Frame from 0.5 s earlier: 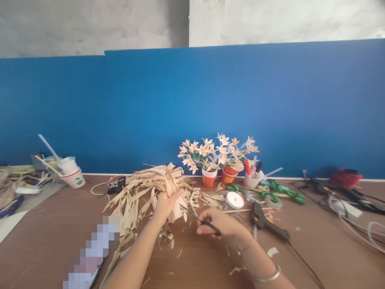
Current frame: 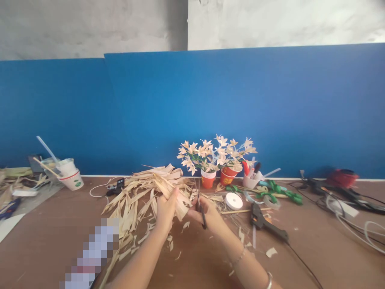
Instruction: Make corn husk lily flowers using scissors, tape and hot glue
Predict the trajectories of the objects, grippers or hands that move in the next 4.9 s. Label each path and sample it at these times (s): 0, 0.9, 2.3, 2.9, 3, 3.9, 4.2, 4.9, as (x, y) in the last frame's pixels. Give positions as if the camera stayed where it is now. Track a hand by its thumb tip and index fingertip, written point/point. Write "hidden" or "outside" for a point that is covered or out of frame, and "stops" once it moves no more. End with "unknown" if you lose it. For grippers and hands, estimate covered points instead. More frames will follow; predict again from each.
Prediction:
black-handled scissors: (200, 208) (199, 211) (197, 215) (196, 213) (196, 213) (200, 218) stops
left hand: (178, 188)/(180, 194) (177, 186)/(178, 191) (177, 187)/(179, 191) (176, 186)/(179, 192) (177, 186)/(179, 192) (182, 190)/(182, 196) (183, 191)/(182, 198) (183, 194)/(180, 203)
right hand: (188, 213)/(194, 208) (187, 212)/(192, 213) (185, 218)/(190, 220) (187, 218)/(193, 222) (187, 219)/(194, 223) (194, 230)/(200, 230) stops

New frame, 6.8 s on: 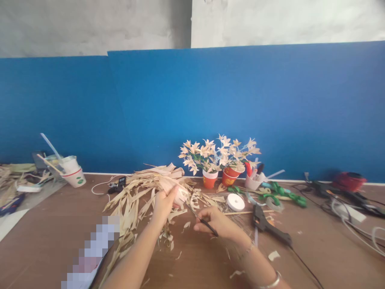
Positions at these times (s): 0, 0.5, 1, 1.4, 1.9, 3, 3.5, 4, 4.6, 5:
left hand: (178, 186)/(178, 194) (178, 186)/(178, 191) (176, 185)/(179, 190) (177, 187)/(179, 190) (174, 185)/(176, 191) (188, 194)/(184, 204) (188, 195)/(183, 205) (184, 196)/(183, 199) (182, 191)/(182, 193) (181, 190)/(182, 191)
right hand: (193, 231)/(201, 230) (191, 229)/(198, 228) (189, 227)/(196, 226) (187, 226)/(196, 226) (192, 226)/(198, 226) (199, 231)/(204, 233) (200, 232)/(204, 233) (203, 231)/(205, 231) (193, 222)/(196, 225) (192, 219)/(198, 224)

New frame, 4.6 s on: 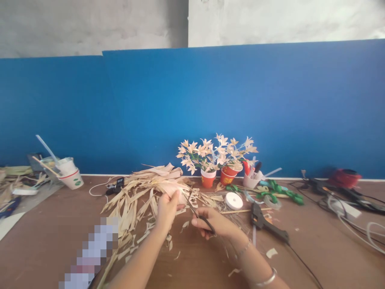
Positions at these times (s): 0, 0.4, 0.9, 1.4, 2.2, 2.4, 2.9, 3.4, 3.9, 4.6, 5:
black-handled scissors: (198, 215) (198, 214) (199, 214) (200, 215) (203, 221) (203, 222) (203, 223) (201, 223) (201, 222) (200, 219) (199, 217)
left hand: (180, 190)/(180, 193) (180, 190)/(180, 190) (180, 189)/(181, 190) (182, 189)/(183, 191) (185, 197)/(184, 200) (184, 199)/(184, 201) (181, 195)/(182, 197) (182, 196)/(183, 199) (182, 195)/(182, 198) (180, 189)/(181, 191) (179, 187)/(180, 189)
right hand: (191, 222)/(195, 224) (191, 219)/(197, 224) (192, 219)/(199, 224) (194, 221)/(201, 226) (198, 231)/(206, 234) (199, 233)/(204, 235) (198, 233)/(202, 234) (197, 235)/(201, 235) (196, 233)/(203, 234) (193, 227)/(200, 228) (192, 226)/(199, 227)

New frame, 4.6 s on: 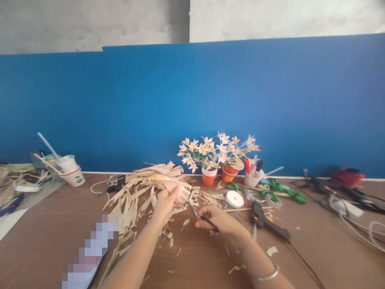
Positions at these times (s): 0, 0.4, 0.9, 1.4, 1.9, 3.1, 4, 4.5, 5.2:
black-handled scissors: (200, 217) (199, 215) (199, 215) (198, 215) (197, 215) (197, 215) (203, 201) (198, 212) (196, 213)
pale corn husk piece: (175, 189) (173, 189) (172, 189) (172, 189) (171, 190) (172, 191) (181, 195) (171, 187) (173, 186)
left hand: (181, 188)/(182, 190) (180, 185)/(180, 187) (180, 185)/(181, 186) (180, 186)/(181, 188) (179, 186)/(180, 188) (181, 188)/(182, 190) (189, 194)/(191, 196) (176, 185)/(180, 188) (179, 185)/(180, 190)
right hand: (194, 225)/(201, 225) (193, 223)/(200, 224) (192, 222)/(198, 224) (191, 224)/(199, 225) (189, 223)/(196, 224) (188, 224)/(196, 224) (196, 206)/(197, 201) (191, 216)/(194, 210) (187, 220)/(191, 220)

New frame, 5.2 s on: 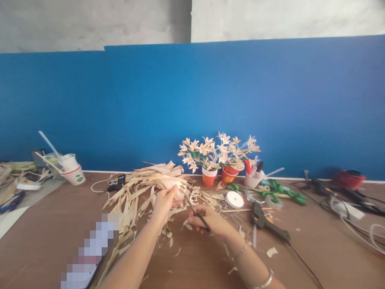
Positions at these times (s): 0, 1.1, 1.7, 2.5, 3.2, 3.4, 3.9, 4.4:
black-handled scissors: (196, 213) (196, 213) (197, 213) (198, 217) (199, 221) stops
left hand: (180, 185)/(180, 190) (179, 185)/(180, 189) (179, 186)/(180, 188) (180, 190)/(180, 194) (182, 195)/(180, 200) (184, 196)/(179, 202) (181, 191)/(177, 198) (183, 191)/(178, 199)
right hand: (187, 220)/(191, 220) (187, 217)/(193, 224) (188, 221)/(192, 225) (191, 227)/(196, 230) (193, 231)/(195, 232) (194, 230)/(195, 232) (194, 233)/(196, 232) (194, 233)/(196, 234)

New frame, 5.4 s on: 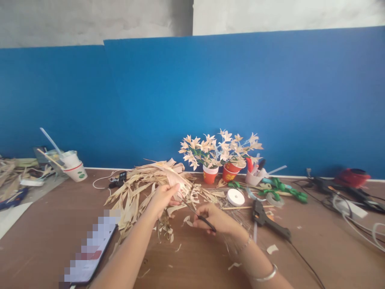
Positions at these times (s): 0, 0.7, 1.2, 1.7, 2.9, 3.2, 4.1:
black-handled scissors: (198, 215) (198, 212) (197, 212) (197, 211) (205, 199) (203, 205) (209, 200)
pale corn husk piece: (176, 183) (175, 182) (173, 183) (173, 184) (185, 192) (174, 184) (190, 196)
left hand: (181, 184)/(180, 191) (182, 181)/(183, 186) (181, 182)/(183, 186) (181, 183)/(183, 186) (195, 192)/(198, 199) (182, 183)/(182, 188) (195, 208)/(194, 206)
right hand: (191, 225)/(196, 227) (190, 219)/(194, 222) (190, 220)/(194, 222) (189, 219)/(194, 222) (193, 201)/(197, 200) (196, 211)/(196, 203) (196, 200)/(202, 191)

